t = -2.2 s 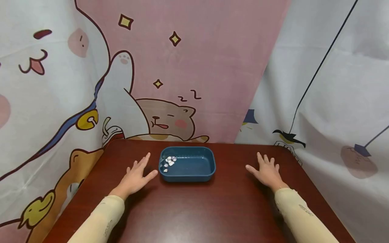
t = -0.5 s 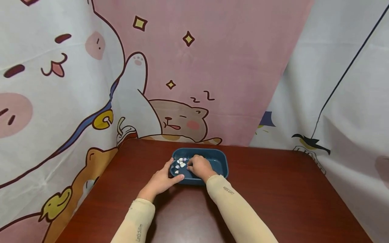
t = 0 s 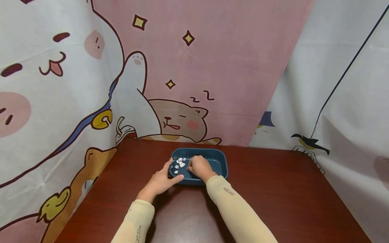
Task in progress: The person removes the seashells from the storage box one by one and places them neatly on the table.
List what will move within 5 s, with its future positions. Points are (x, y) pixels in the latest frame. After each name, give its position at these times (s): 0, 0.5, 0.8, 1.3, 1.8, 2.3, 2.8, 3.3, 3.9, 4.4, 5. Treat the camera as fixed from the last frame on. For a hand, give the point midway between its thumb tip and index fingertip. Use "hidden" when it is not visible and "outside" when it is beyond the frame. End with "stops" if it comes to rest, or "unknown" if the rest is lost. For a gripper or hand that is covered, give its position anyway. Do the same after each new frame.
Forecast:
small white seashell: hidden hidden hidden hidden hidden hidden hidden hidden hidden (192, 162) (231, 167)
right hand: (192, 169) (191, 168) (192, 167) (191, 167) (190, 167) (190, 167) (189, 169) (189, 169) (189, 171) (197, 162) (235, 167)

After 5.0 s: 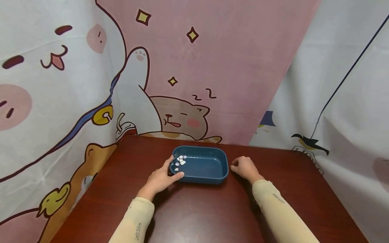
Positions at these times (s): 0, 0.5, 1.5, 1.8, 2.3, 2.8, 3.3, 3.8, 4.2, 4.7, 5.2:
small white seashell: (231, 166) (229, 169) (235, 175) stops
right hand: (235, 166) (231, 168) (234, 153) (195, 161) (185, 165) (189, 168) (190, 167) (190, 168) (191, 168) (193, 171) (189, 171)

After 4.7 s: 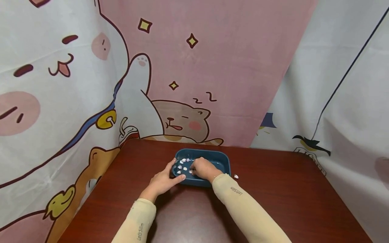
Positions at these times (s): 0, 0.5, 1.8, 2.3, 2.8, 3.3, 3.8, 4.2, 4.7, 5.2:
small white seashell: hidden hidden (202, 160) (220, 153) (239, 166) (240, 171) (240, 177) stops
right hand: (195, 173) (191, 173) (206, 160) (226, 153) (244, 166) (244, 172) (244, 178) (244, 173) (218, 160) (197, 173)

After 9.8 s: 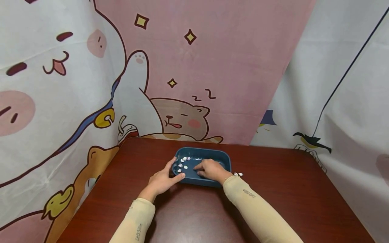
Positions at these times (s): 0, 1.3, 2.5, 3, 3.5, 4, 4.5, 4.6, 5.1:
small purplish seashell: hidden hidden (205, 165) (228, 149) (244, 163) (246, 173) stops
right hand: (199, 172) (203, 172) (208, 165) (231, 148) (248, 162) (250, 173) (245, 167) (239, 160) (200, 164)

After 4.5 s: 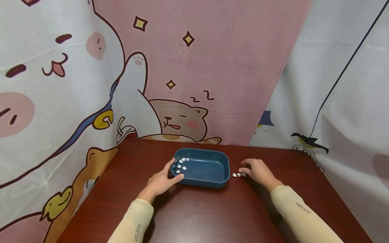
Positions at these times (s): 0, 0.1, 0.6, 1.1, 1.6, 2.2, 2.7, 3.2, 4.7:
small pale seashell: hidden (181, 161) (181, 161) (181, 161) hidden hidden (192, 166) (198, 165) (210, 160)
small white seashell: (184, 159) (184, 159) (184, 159) (184, 159) hidden hidden (196, 170) (198, 172) (198, 172)
right hand: (243, 167) (238, 160) (198, 165) (193, 166) (184, 164) (183, 168) (195, 167) (201, 166) (215, 160)

